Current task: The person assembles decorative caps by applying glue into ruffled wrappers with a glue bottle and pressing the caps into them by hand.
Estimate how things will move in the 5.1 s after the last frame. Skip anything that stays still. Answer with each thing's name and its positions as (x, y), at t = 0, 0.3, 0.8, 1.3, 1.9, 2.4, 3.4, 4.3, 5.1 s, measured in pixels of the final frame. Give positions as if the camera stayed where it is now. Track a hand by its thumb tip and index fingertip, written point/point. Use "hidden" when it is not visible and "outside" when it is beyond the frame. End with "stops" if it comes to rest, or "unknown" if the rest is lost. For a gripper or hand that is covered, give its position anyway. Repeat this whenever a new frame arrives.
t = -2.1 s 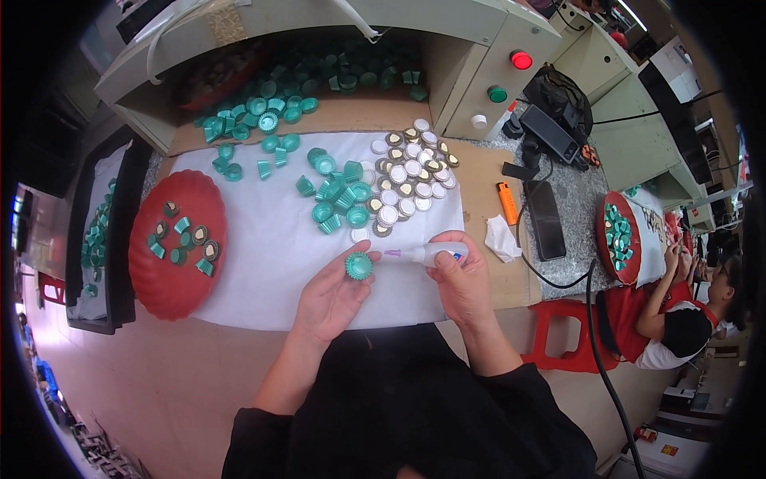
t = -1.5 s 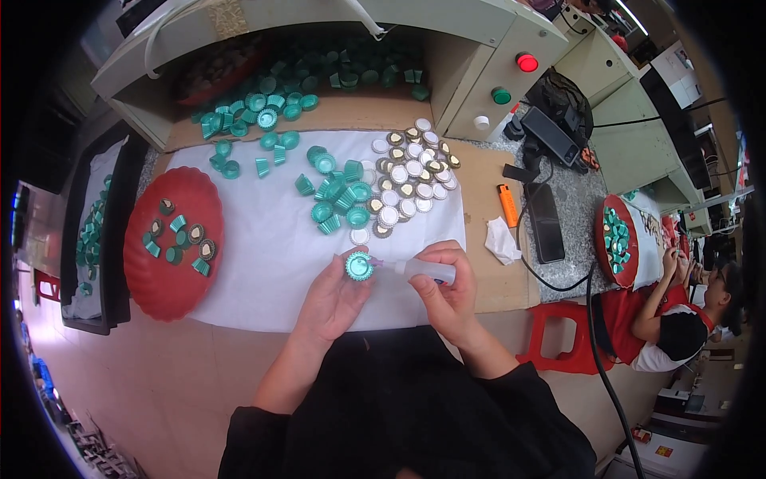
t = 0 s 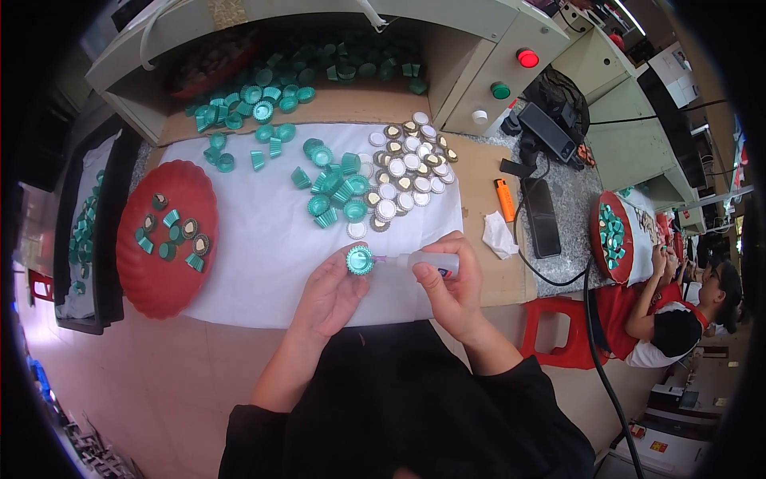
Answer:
small glue bottle with purple nozzle: (429, 263) (423, 260) (418, 258) (417, 247) (443, 227) (407, 216) (430, 253) (439, 258) (415, 287)
green ruffled wrapper: (359, 260) (359, 261) (359, 263) (368, 269) (365, 269) (367, 272) (367, 274) (375, 274) (376, 274)
round brown and gold decorative cap: (385, 210) (385, 210) (385, 210) (385, 210) (385, 210) (382, 213) (412, 250) (410, 257) (383, 277)
right hand: (415, 272)/(429, 256) (412, 263)/(422, 251) (407, 262)/(414, 251) (398, 255)/(409, 235) (448, 221)/(444, 208) (400, 228)/(392, 211) (421, 258)/(425, 241) (416, 273)/(417, 247) (387, 294)/(394, 264)

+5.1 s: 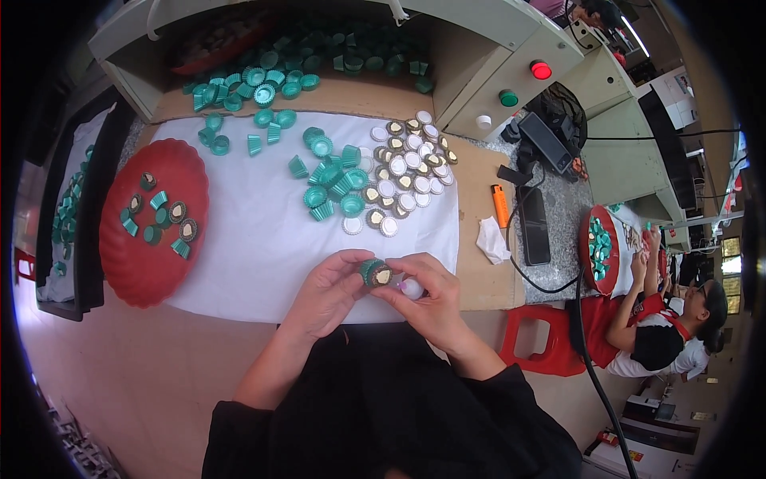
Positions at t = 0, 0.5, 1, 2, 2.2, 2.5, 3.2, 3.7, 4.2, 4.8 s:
small glue bottle with purple nozzle: (410, 287) (408, 287) (411, 285) (407, 287) (408, 288) (407, 289) (393, 284) (403, 270) (408, 267) (407, 264)
green ruffled wrapper: (371, 272) (371, 272) (372, 272) (372, 271) (372, 274) (370, 273) (362, 267) (364, 264) (363, 258) (368, 265)
round brown and gold decorative cap: (382, 275) (380, 274) (383, 274) (380, 276) (380, 276) (378, 276) (365, 270) (365, 268) (365, 262) (371, 270)
right hand: (381, 292)/(391, 263) (381, 292)/(391, 264) (380, 291)/(394, 264) (377, 293)/(391, 269) (378, 294)/(392, 266) (378, 293)/(392, 267) (374, 286)/(384, 261) (378, 276)/(376, 262) (380, 269)/(377, 256) (381, 270)/(376, 261)

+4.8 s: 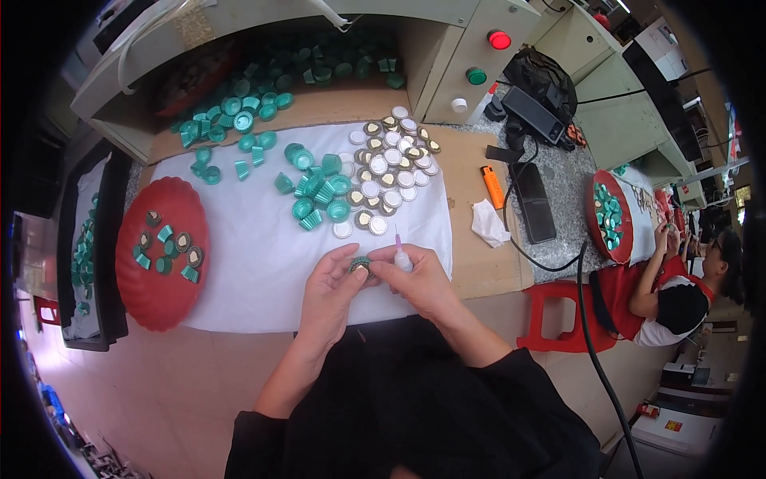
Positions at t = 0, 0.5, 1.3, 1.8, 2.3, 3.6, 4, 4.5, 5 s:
small glue bottle with purple nozzle: (402, 260) (396, 263) (398, 260) (407, 267) (425, 248) (409, 262) (398, 269) (392, 269) (392, 265)
green ruffled wrapper: (360, 266) (358, 267) (171, 272) stops
green ruffled wrapper: (303, 208) (303, 208) (303, 208) (328, 267) (342, 267) (331, 261) (338, 259) stops
left hand: (362, 273)/(361, 251) (358, 270)/(360, 257) (296, 233)/(279, 229) (344, 285)/(325, 255) (351, 287)/(341, 250) (316, 260)/(339, 249) stops
right hand: (376, 269)/(372, 262) (372, 273)/(369, 266) (382, 261)/(380, 256) (407, 261)/(398, 250) (424, 256)/(425, 234) (397, 272)/(410, 248) (382, 280)/(402, 255) (377, 278)/(396, 256) (382, 275)/(398, 253)

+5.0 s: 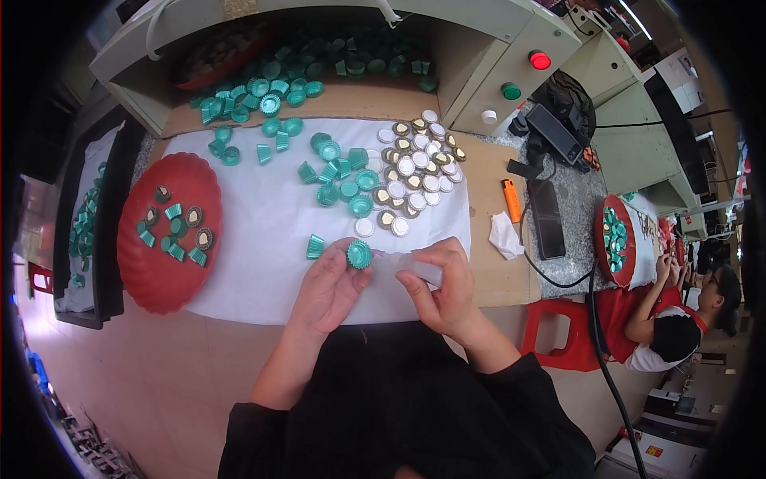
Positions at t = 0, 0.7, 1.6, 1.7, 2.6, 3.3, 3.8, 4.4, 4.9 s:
small glue bottle with purple nozzle: (414, 268) (432, 262) (425, 247) (426, 245) (433, 232) (447, 225) (429, 252) (430, 277) (422, 281)
green ruffled wrapper: (358, 254) (360, 259) (366, 266) (369, 269) (376, 269) stops
round brown and gold decorative cap: (400, 226) (400, 226) (400, 226) (400, 226) (400, 226) (400, 226) (410, 252) (391, 272) (384, 272)
left hand: (338, 252)/(360, 241) (343, 254)/(366, 245) (347, 258)/(367, 250) (352, 262)/(370, 253) (361, 266)/(375, 258) (358, 269)/(373, 258) (368, 273)/(375, 256) stops
right hand: (403, 277)/(422, 257) (421, 262)/(430, 251) (416, 247)/(423, 236) (412, 245)/(419, 233) (415, 239)/(422, 224) (425, 244)/(426, 229) (413, 266)/(421, 244) (399, 288)/(402, 258) (394, 287)/(393, 260)

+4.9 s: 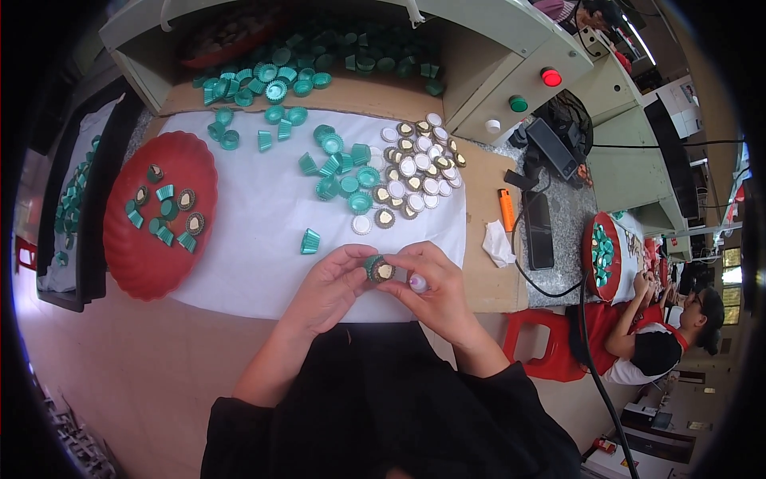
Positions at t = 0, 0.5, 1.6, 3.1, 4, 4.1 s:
small glue bottle with purple nozzle: (418, 283) (414, 282) (412, 283) (407, 265) stops
round brown and gold decorative cap: (383, 271) (382, 271) (382, 272) (368, 267) (378, 270) (378, 271)
right hand: (388, 287)/(390, 260) (385, 287)/(388, 260) (385, 290)/(391, 262) (378, 268)/(379, 259) (387, 273)/(383, 266) (387, 273)/(383, 267)

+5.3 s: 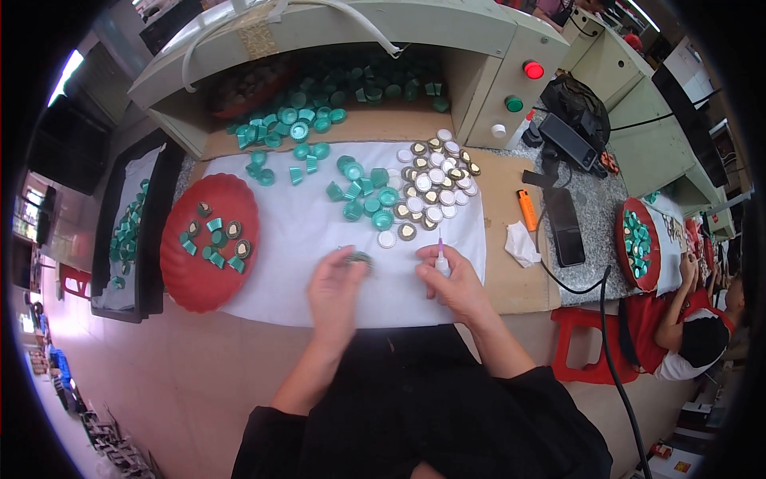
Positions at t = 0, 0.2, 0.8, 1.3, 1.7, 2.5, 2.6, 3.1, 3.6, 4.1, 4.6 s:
small glue bottle with purple nozzle: (442, 266) (437, 271) (430, 275) (431, 269) (461, 250) (446, 263) (441, 268) (431, 269) (431, 267) (434, 272) (439, 264)
green ruffled wrapper: (358, 260) (323, 256) (226, 246) stops
round brown and gold decorative cap: (358, 265) (323, 259) (226, 244) stops
green ruffled wrapper: (342, 258) (342, 258) (401, 281) (389, 274) (372, 270) (379, 267) stops
left hand: (354, 265)/(347, 249) (241, 246)/(229, 236) (396, 291)/(402, 268) (397, 293)/(387, 257) (366, 280)/(376, 253) (362, 268)/(384, 256) (364, 266)/(384, 254) (365, 262)/(384, 251) (366, 264)/(383, 252) (373, 270)/(383, 253) (369, 266)/(390, 255)
right hand: (424, 270)/(423, 260) (429, 267)/(427, 259) (426, 269)/(415, 259) (437, 263)/(423, 245) (461, 255)/(460, 239) (439, 269)/(447, 252) (431, 275)/(444, 256) (418, 279)/(434, 258) (419, 275)/(435, 256) (424, 278)/(438, 259) (431, 264)/(439, 254)

